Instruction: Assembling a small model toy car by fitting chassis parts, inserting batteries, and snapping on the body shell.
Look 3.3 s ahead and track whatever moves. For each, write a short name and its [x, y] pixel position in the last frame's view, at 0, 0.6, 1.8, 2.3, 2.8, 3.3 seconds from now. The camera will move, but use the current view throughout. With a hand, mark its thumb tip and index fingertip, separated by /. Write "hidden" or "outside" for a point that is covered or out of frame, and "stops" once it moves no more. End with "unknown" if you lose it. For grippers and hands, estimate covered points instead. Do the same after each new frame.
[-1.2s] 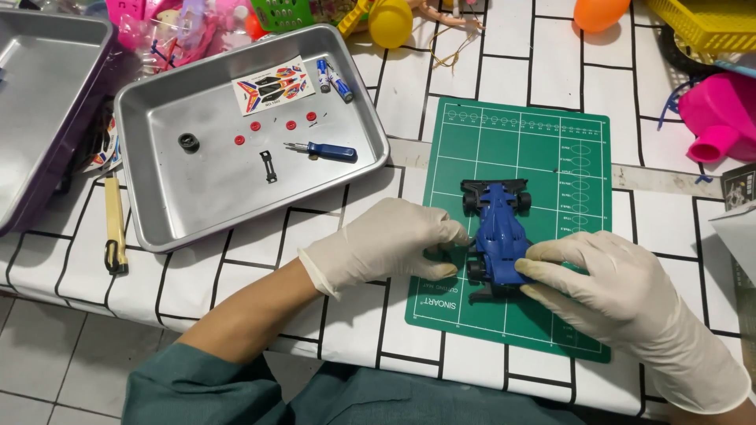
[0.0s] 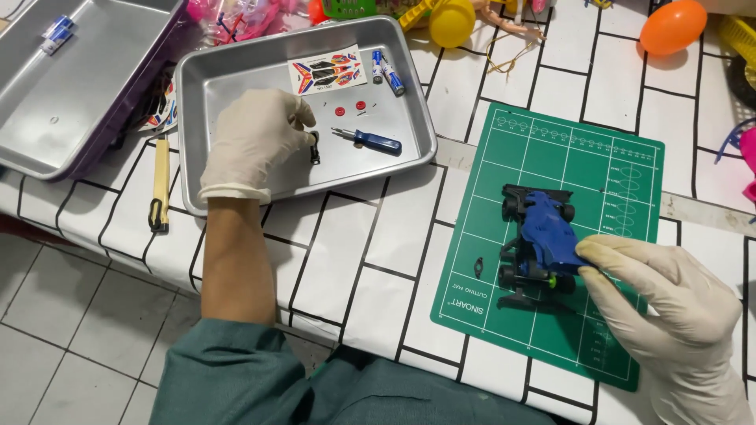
blue toy car body shell: [549, 234] [563, 230] [574, 225] [580, 223] stops
black plastic battery clip: [314, 148] [363, 128] hidden hidden hidden hidden
left hand: [311, 143]/[311, 129] [361, 123]/[363, 115] [530, 245]/[527, 233] [540, 237]/[535, 223] [538, 233]/[539, 222] [539, 227]/[541, 217]
right hand: [582, 259]/[588, 249] [599, 248]/[605, 242] [609, 243]/[616, 237] [616, 239]/[624, 235] stops

